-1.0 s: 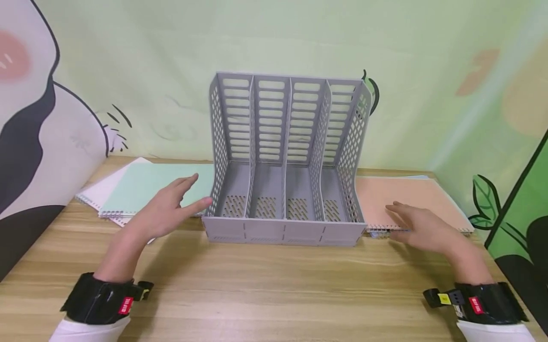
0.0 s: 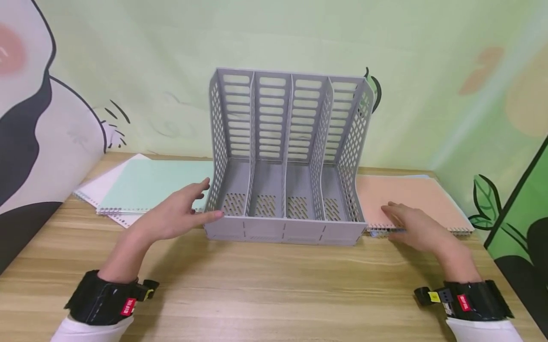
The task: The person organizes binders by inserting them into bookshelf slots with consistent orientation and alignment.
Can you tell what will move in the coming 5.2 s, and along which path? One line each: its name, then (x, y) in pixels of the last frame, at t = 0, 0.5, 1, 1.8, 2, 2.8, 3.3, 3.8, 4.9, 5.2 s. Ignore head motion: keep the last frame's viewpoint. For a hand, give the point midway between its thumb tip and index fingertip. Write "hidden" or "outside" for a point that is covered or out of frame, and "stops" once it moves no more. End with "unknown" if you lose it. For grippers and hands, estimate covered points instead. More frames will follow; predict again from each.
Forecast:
peach spiral notebook: (408, 199) (408, 199) (408, 199) (408, 199) (408, 199) (409, 198) (409, 197) (410, 193) (402, 181) (400, 179)
right hand: (373, 218) (375, 218) (374, 218) (371, 219) (372, 219) (376, 210) (380, 204) (381, 202) (386, 190) (388, 188)

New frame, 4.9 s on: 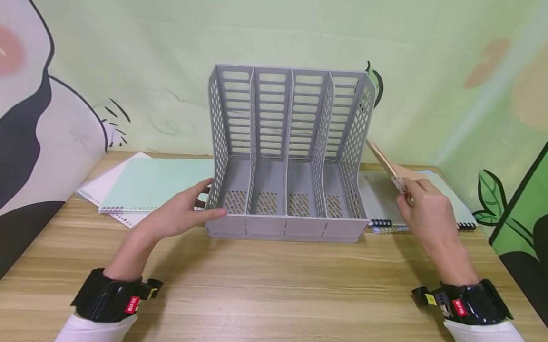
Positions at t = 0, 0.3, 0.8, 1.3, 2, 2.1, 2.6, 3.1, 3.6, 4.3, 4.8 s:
peach spiral notebook: (405, 178) (403, 175) (396, 168) (396, 164) (397, 161) (397, 160) (401, 157) (404, 155) (408, 154) (413, 153) (415, 154)
right hand: (388, 186) (390, 185) (391, 181) (394, 179) (393, 176) (393, 175) (396, 171) (400, 169) (404, 167) (413, 164) (420, 162)

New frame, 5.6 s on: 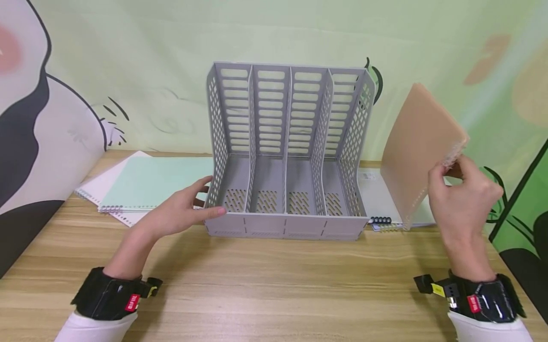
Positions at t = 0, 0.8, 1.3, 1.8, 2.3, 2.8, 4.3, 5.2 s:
right hand: (427, 160) (436, 165) (438, 168) stops

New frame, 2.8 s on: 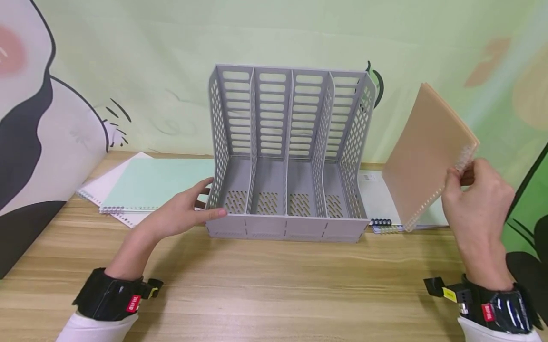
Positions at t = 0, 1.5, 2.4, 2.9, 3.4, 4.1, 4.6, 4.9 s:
peach spiral notebook: (426, 153) (419, 152) (415, 150) (419, 147) (424, 149) (433, 142) (410, 140) (401, 137)
right hand: (439, 170) (441, 170) (439, 172) (446, 169) (457, 169) (459, 167) (446, 165) (437, 165)

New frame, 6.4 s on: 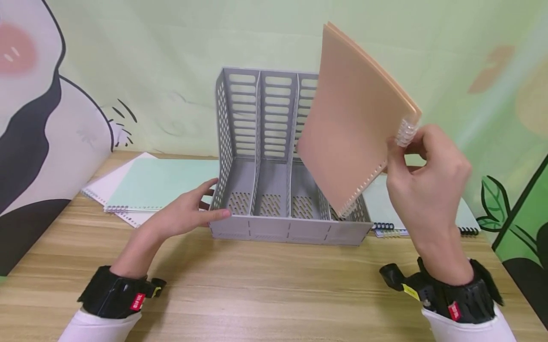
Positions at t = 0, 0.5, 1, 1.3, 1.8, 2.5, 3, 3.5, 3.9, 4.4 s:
peach spiral notebook: (354, 122) (349, 121) (345, 119) (341, 121) (334, 127) (323, 135) (318, 142) (312, 142) stops
right hand: (384, 143) (377, 136) (372, 134) (366, 133) (358, 133) (344, 140) (334, 145) (327, 146) (323, 151) (321, 147)

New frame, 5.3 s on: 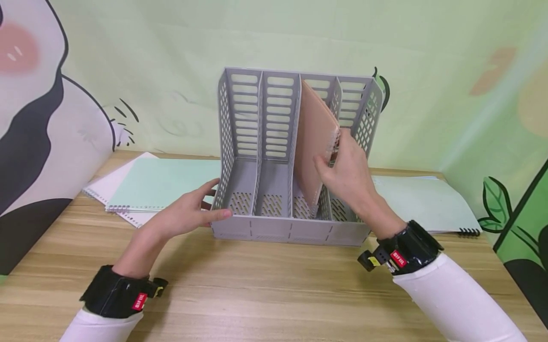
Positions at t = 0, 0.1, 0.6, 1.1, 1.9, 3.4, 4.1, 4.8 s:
right hand: (317, 146) (315, 146) (317, 150) (322, 153) (342, 156) (372, 195) (378, 209) (376, 216)

